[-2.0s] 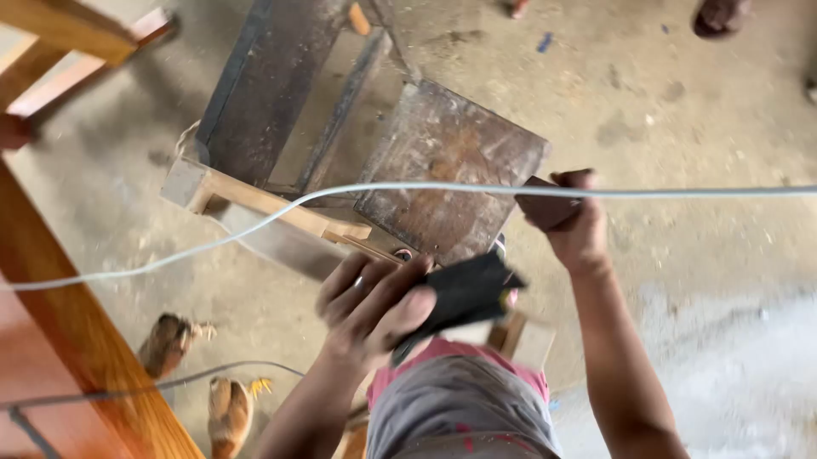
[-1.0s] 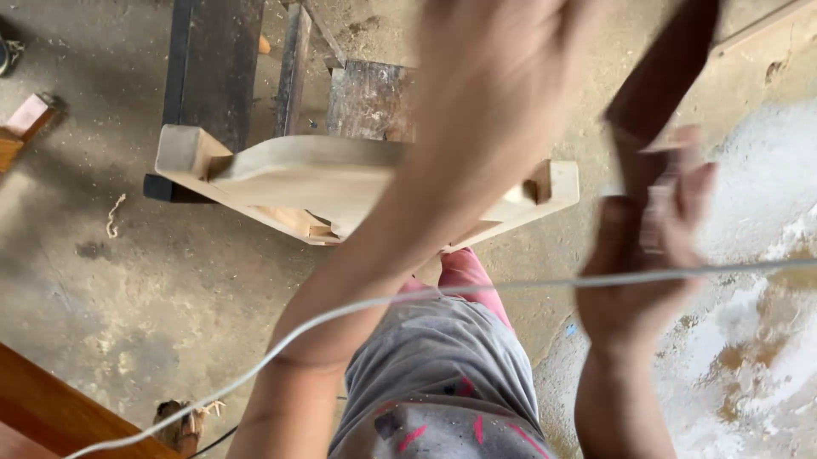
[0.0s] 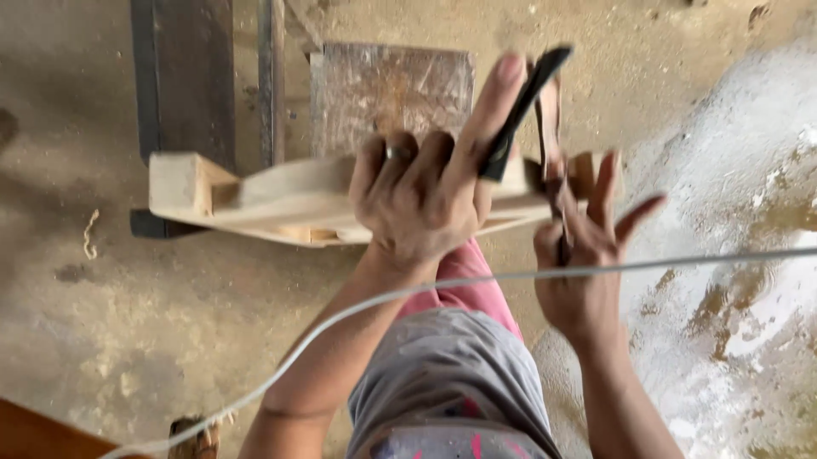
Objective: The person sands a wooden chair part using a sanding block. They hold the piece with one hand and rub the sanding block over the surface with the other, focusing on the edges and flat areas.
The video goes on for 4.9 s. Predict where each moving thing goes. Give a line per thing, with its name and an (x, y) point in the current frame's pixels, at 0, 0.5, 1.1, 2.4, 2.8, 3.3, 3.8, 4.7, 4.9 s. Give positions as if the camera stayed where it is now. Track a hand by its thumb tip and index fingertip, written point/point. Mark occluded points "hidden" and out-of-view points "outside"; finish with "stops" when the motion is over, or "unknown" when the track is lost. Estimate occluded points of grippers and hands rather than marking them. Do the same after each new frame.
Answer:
pale wooden chair back frame: (364, 204) (375, 199) (393, 200) (395, 187) (407, 186) (409, 185) (435, 185) (433, 185) (430, 180)
black and yellow sandpaper pad: (521, 112) (526, 99) (527, 101) (540, 85) (550, 85) (548, 84) (552, 87) (556, 77) (559, 70)
reddish-brown sandpaper sheet: (551, 159) (555, 147) (701, 162) (553, 135) (550, 124) (544, 120) (559, 135) (550, 110) (566, 112)
left hand: (511, 140)/(505, 72) (510, 135)/(501, 60) (515, 140)/(494, 54) (526, 126)/(503, 47) (528, 136)/(496, 52) (528, 135)/(492, 52) (530, 131)/(489, 48) (536, 122)/(496, 44) (534, 122)/(500, 39)
right hand: (549, 204)/(549, 149) (555, 201)/(552, 147) (709, 183)/(645, 206) (551, 194)/(545, 184) (547, 206)/(562, 168) (541, 202)/(568, 155) (562, 224)/(584, 169) (548, 200)/(577, 147) (554, 198)/(580, 147)

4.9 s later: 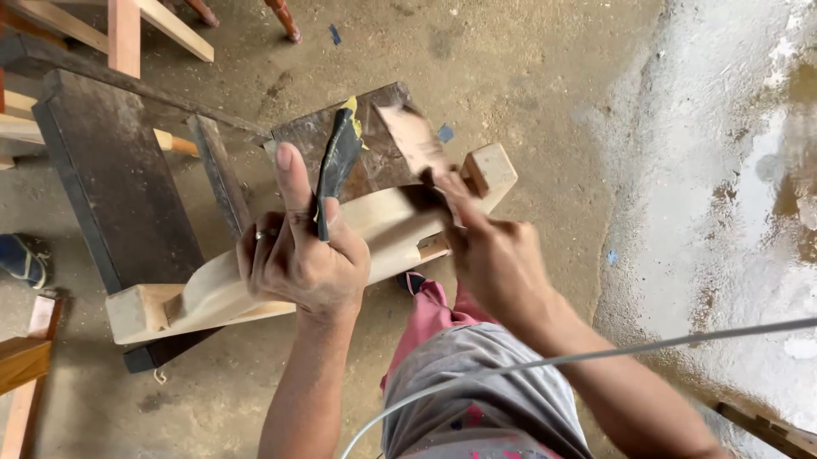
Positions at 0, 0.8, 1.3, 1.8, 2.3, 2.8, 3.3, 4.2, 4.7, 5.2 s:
pale wooden chair back frame: (332, 252) (327, 252) (336, 253) (335, 257) (340, 253) (337, 253) (336, 252) (331, 275) (335, 277) (323, 302)
black and yellow sandpaper pad: (340, 156) (208, 219) (208, 225) (204, 228) (201, 229) (203, 223) (195, 228) (183, 244) (184, 256) (133, 346)
reddish-brown sandpaper sheet: (419, 150) (426, 141) (415, 141) (437, 188) (405, 166) (441, 162) (400, 153) (397, 160) (427, 174) (337, 200)
left hand: (330, 208)/(282, 154) (183, 280)/(129, 239) (172, 283)/(111, 248) (163, 286)/(101, 248) (166, 280)/(105, 244) (165, 283)/(103, 245) (159, 279)/(89, 240) (169, 294)/(117, 260) (172, 308)/(123, 268) (155, 394)/(96, 412)
right hand: (447, 223)/(443, 175) (440, 227)/(444, 182) (443, 233)/(438, 191) (473, 247)/(456, 207) (455, 239)/(442, 201) (453, 238)/(447, 205) (441, 238)/(434, 227) (431, 224)/(421, 191) (454, 230)/(444, 200) (432, 182)/(381, 157)

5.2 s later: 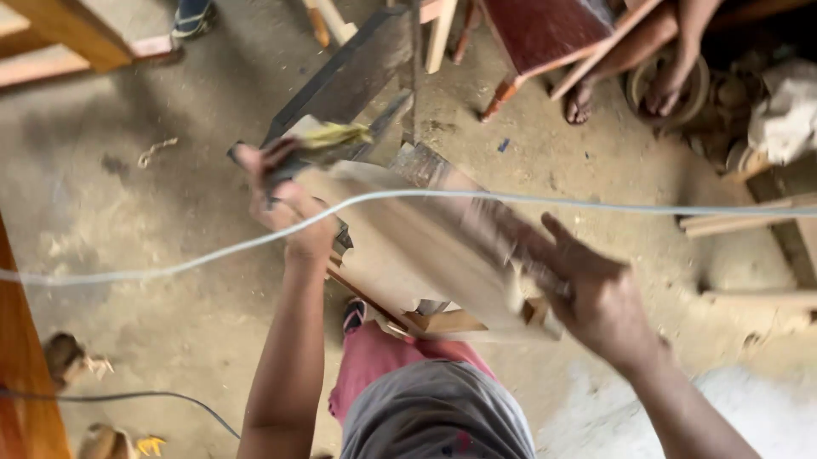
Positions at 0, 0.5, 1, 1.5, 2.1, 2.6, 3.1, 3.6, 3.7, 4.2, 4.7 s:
pale wooden chair back frame: (402, 255) (402, 249) (406, 242) (381, 249) (366, 246) (345, 244) (342, 246) (305, 244) (321, 243) (348, 236) (344, 245)
black and yellow sandpaper pad: (313, 150) (297, 91) (298, 93) (295, 91) (298, 91) (289, 82) (261, 107) (249, 12) (225, 46) (290, 94) (294, 97)
reddish-brown sandpaper sheet: (479, 223) (406, 196) (443, 210) (415, 129) (368, 148) (357, 125) (438, 81) (404, 70) (394, 119) (366, 159) (352, 162)
left hand: (283, 181)/(256, 152) (267, 112)/(299, 104) (270, 109)/(288, 100) (265, 114)/(263, 85) (265, 113)/(308, 116) (266, 111)/(279, 94) (270, 135)/(243, 107) (236, 84)/(297, 104) (223, 91)/(276, 97) (272, 118)/(265, 89) (277, 119)/(270, 89)
right hand: (532, 276)/(529, 234) (458, 249)/(435, 208) (499, 246)/(476, 209) (454, 157)/(448, 159) (401, 161)/(372, 158) (386, 162)/(383, 158) (450, 64)/(470, 75) (404, 92)/(398, 71) (392, 138)/(377, 125) (385, 178)/(363, 170) (373, 167)/(345, 173)

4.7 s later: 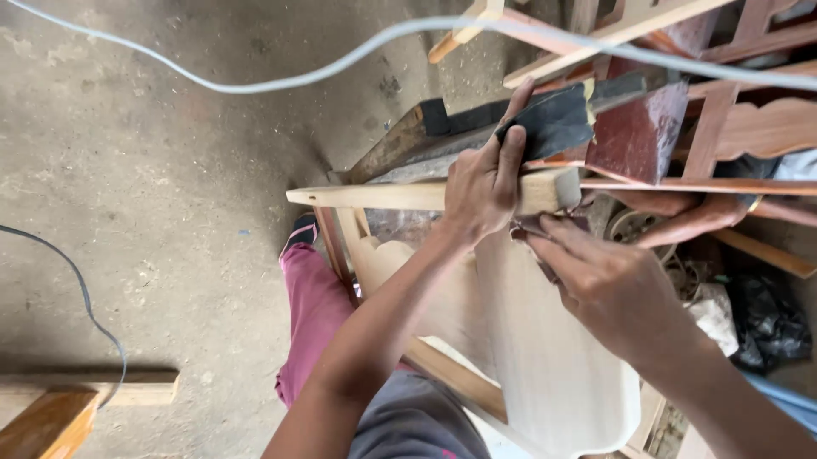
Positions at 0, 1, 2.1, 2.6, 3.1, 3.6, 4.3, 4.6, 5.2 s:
pale wooden chair back frame: (485, 312) (486, 302) (495, 305) (491, 302) (493, 294) (493, 294) (500, 307) (502, 304) (512, 314)
reddish-brown sandpaper sheet: (546, 232) (578, 260) (555, 223) (589, 278) (558, 232) (617, 297) (552, 239) (625, 368) (641, 404)
right hand: (562, 253)/(533, 238) (550, 286)/(534, 257) (582, 240)/(567, 227) (613, 294)/(586, 271) (588, 261)/(572, 249) (645, 329)/(613, 305) (592, 273)/(543, 256) (636, 390)/(623, 373) (633, 437)/(653, 410)

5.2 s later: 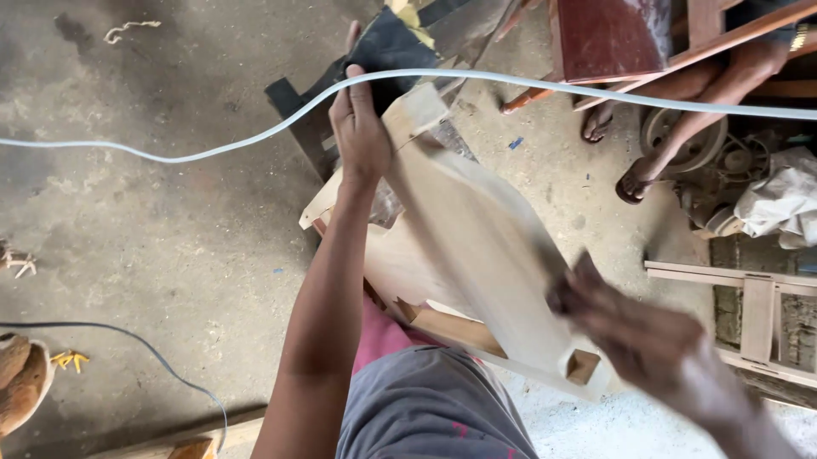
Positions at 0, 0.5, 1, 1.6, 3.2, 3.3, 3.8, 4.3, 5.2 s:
pale wooden chair back frame: (440, 249) (445, 246) (457, 261) (451, 251) (448, 248) (441, 257) (443, 231) (458, 241) (529, 310)
black and yellow sandpaper pad: (389, 51) (385, 43) (390, 66) (390, 53) (384, 51) (381, 57) (393, 42) (397, 34) (638, 231)
reddish-brown sandpaper sheet: (572, 291) (547, 239) (581, 282) (555, 242) (599, 260) (531, 233) (619, 285) (634, 399) (582, 370)
left hand: (356, 66)/(356, 27) (350, 57)/(370, 41) (359, 78)/(380, 58) (358, 65)/(374, 49) (351, 66)/(365, 50) (349, 67)/(363, 52) (357, 63)/(373, 47) (370, 58)/(378, 42) (612, 237)/(635, 196)
right hand: (584, 328)/(572, 291) (555, 277)/(546, 248) (576, 296)/(571, 275) (558, 277)/(551, 260) (601, 293)/(597, 264) (543, 284)/(533, 248) (589, 293)/(612, 263) (627, 423)/(635, 401) (572, 363)/(607, 360)

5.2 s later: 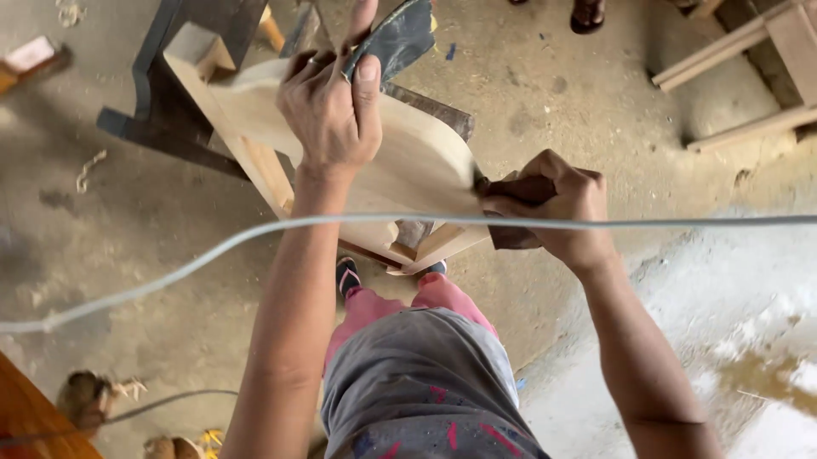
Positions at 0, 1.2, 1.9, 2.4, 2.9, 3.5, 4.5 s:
pale wooden chair back frame: (364, 179) (362, 169) (355, 195) (357, 190) (347, 179) (332, 162) (348, 149)
black and yellow sandpaper pad: (396, 41) (253, 180) (287, 91) (244, 93) (362, 95) (389, 108) (386, 102)
reddish-brown sandpaper sheet: (514, 210) hidden (510, 184) (510, 181) (510, 183) (505, 182) (506, 177)
left hand: (367, 62)/(372, 10) (223, 231)/(227, 183) (331, 113)/(281, 87) (300, 105)/(250, 81) (388, 103)/(379, 67) (422, 124)/(423, 97) (406, 108)/(413, 72)
right hand: (499, 209)/(534, 187) (480, 102)/(462, 109) (532, 147)/(506, 174) (525, 155)/(517, 181) (529, 154)/(518, 184) (514, 153)/(507, 182) (515, 148)/(509, 181)

